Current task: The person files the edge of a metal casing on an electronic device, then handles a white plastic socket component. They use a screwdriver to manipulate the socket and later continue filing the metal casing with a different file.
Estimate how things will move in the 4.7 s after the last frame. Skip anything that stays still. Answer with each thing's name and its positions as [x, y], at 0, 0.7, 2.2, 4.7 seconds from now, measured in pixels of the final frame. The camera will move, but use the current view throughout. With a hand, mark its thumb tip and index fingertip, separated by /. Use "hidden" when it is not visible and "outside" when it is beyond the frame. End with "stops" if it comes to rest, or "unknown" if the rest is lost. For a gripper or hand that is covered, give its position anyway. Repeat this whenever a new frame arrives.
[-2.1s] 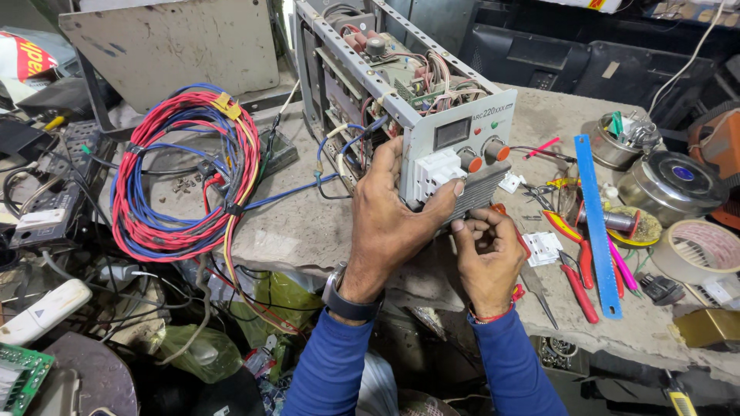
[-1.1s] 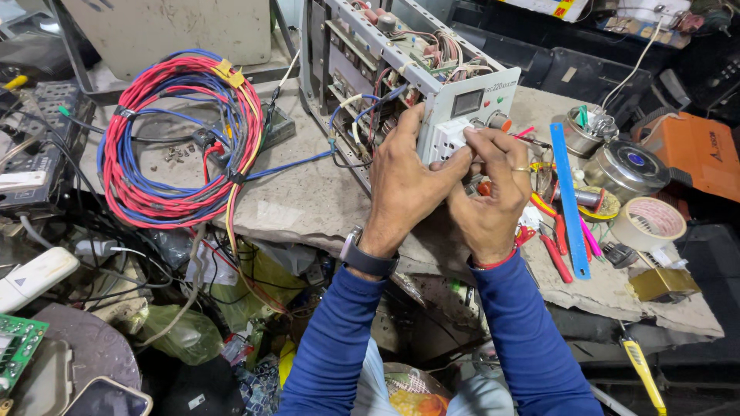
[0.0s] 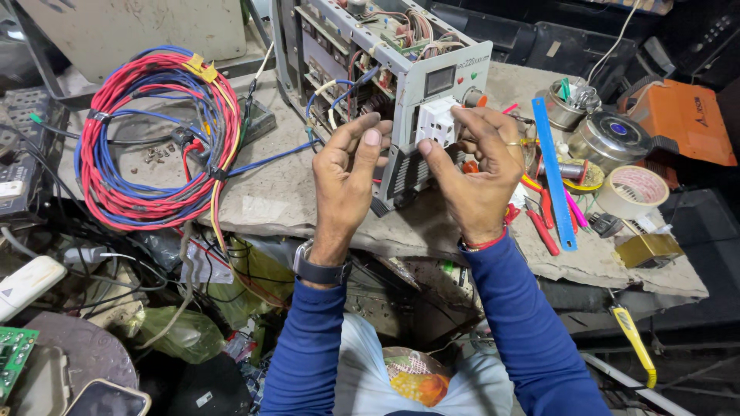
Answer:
white plastic socket-like switch block: [437, 121] [426, 123] [533, 194] [533, 194]
left hand: [374, 133]/[375, 115] [377, 147]/[379, 134] [368, 195]/[368, 193] outside/[64, 397]
right hand: [424, 144]/[453, 110] [430, 145]/[456, 117] [519, 213]/[530, 228] [479, 266]/[484, 256]

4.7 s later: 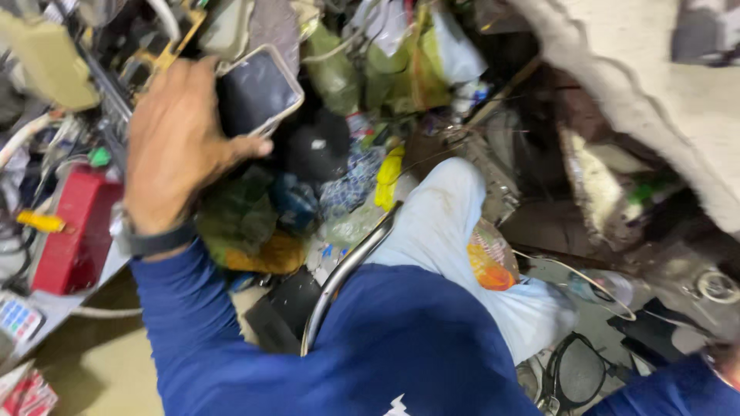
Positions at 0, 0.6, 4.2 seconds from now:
left hand: [263, 152]/[209, 68] [217, 172]/[203, 111] outside
right hand: [694, 249]/[718, 243] outside outside

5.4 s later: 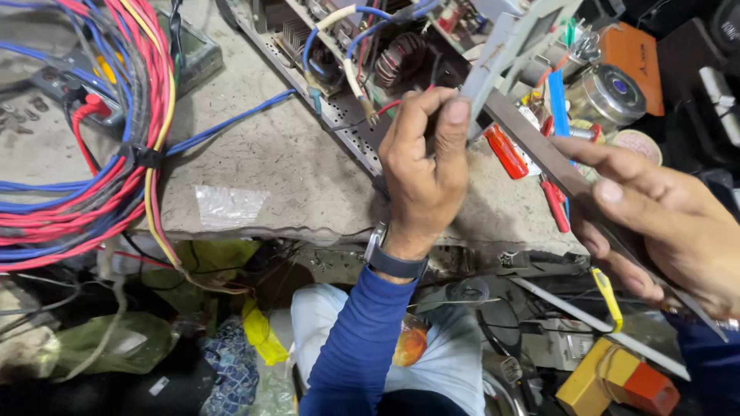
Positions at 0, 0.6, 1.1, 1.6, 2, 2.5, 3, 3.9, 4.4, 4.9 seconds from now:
flat metal file: [570, 179] [562, 184] [552, 194] [546, 229] [506, 188] [559, 234] [514, 188] [520, 193] [529, 223] [509, 192]
grey open-cased welding machine: [416, 46] [421, 67] [415, 62] [424, 69] [419, 63] [425, 70] [413, 71] [428, 78] [413, 74] [412, 78]
left hand: [460, 111]/[452, 110] [435, 96]/[434, 113] [427, 100]/[432, 110] [417, 101]/[421, 116] [438, 98]/[438, 109] [427, 98]/[434, 112] [434, 95]/[440, 101] [443, 100]/[443, 101] [438, 96]/[441, 103] [423, 107]/[426, 114]
right hand: [601, 184]/[552, 149] [579, 190]/[531, 131] [589, 222]/[543, 167] [556, 253]/[521, 204] [546, 240]/[515, 180] [556, 255]/[528, 192] [549, 235]/[514, 180] [546, 232]/[510, 208] [543, 235]/[516, 246] [541, 231]/[502, 197]

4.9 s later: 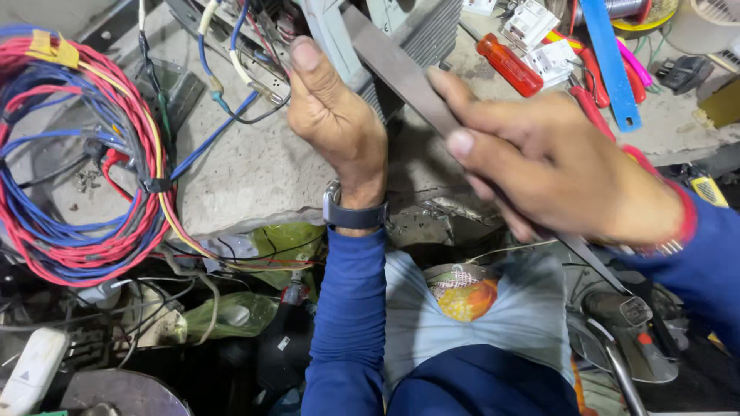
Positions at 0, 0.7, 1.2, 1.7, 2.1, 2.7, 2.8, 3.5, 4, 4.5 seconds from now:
flat metal file: [445, 119] [540, 163] [558, 208] [531, 181] [493, 156] [471, 133] [487, 148] [463, 117] [485, 144] [492, 142]
grey open-cased welding machine: [318, 17] [322, 13] outside outside outside [327, 7] [322, 7] [324, 3] [321, 3] outside
left hand: [313, 52]/[346, 53] [310, 49]/[343, 33] [323, 37]/[353, 35] [326, 31]/[340, 35] [320, 43]/[342, 41] [347, 64]/[355, 70] [344, 64]/[353, 69] [326, 56]/[349, 64] [321, 54]/[348, 74] [322, 51]/[346, 68]
right hand: [483, 159]/[449, 125] [564, 202]/[540, 138] [593, 247]/[565, 203] [565, 224]/[529, 176] [529, 192]/[500, 121] [511, 168]/[472, 100] [512, 172]/[469, 104] [494, 146]/[457, 85] [504, 168]/[465, 102] [520, 172]/[477, 103]

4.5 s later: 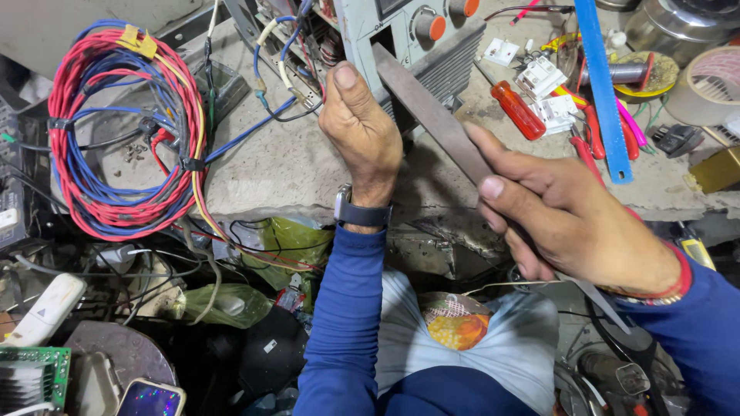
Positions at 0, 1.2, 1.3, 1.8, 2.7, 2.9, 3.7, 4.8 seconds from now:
flat metal file: [472, 162] [501, 115] [510, 121] [461, 138] [467, 143] [497, 157] [640, 102] [543, 153]
grey open-cased welding machine: [353, 37] [304, 41] [300, 37] [317, 44] [331, 23] [331, 25] [295, 46] [312, 27]
left hand: [341, 74]/[362, 92] [344, 60]/[361, 76] [341, 60]/[355, 74] [347, 66]/[363, 86] [342, 72]/[360, 94] [346, 72]/[365, 94] [336, 79]/[356, 92] [345, 74]/[363, 89]
right hand: [491, 189]/[465, 130] [535, 125]/[509, 85] [525, 133]/[499, 93] [484, 162]/[462, 119] [487, 165]/[454, 118] [498, 180]/[472, 117] [662, 159]/[622, 104] [553, 192]/[517, 130]

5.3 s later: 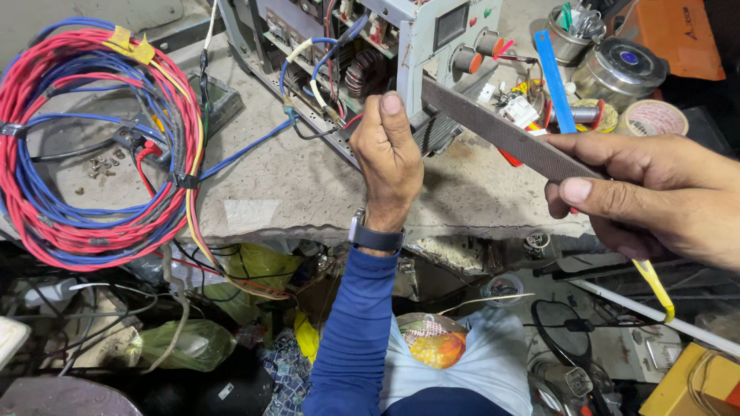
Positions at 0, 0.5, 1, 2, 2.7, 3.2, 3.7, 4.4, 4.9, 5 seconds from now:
flat metal file: [555, 165] [565, 192] [512, 167] [537, 170] [532, 136] [557, 153] [543, 166] [540, 164] [525, 152] [533, 157]
grey open-cased welding machine: [364, 49] [374, 55] [371, 63] [379, 68] [363, 59] [360, 58] [367, 65] [368, 57] [366, 55] [372, 59]
left hand: [390, 96]/[397, 124] [388, 76]/[402, 112] [391, 82]/[409, 87] [391, 78]/[405, 102] [384, 78]/[401, 89] [386, 75]/[404, 87] [383, 84]/[404, 111] [379, 74]/[399, 92] [378, 77]/[396, 108] [375, 78]/[390, 105]
right hand: [570, 193]/[530, 156] [550, 210]/[524, 187] [522, 203]/[506, 186] [541, 204]/[515, 172] [548, 184]/[544, 164] [544, 186]/[536, 167] [534, 194]/[520, 163] [519, 190]/[500, 159] [527, 192]/[517, 163] [526, 192]/[514, 168]

